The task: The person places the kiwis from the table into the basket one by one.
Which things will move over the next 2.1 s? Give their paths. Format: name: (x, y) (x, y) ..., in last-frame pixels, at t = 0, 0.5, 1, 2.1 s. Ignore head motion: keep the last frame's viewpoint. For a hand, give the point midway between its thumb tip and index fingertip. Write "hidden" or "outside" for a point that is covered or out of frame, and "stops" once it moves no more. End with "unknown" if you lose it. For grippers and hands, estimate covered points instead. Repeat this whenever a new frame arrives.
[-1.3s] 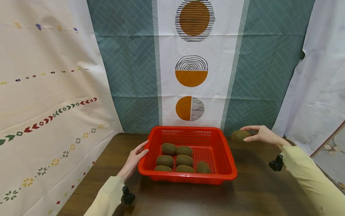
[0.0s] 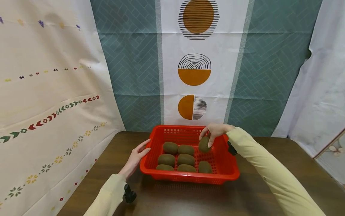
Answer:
brown kiwi: (205, 145) (203, 151) (202, 153) (204, 154)
right hand: (202, 143) (200, 149) (200, 153) (197, 146)

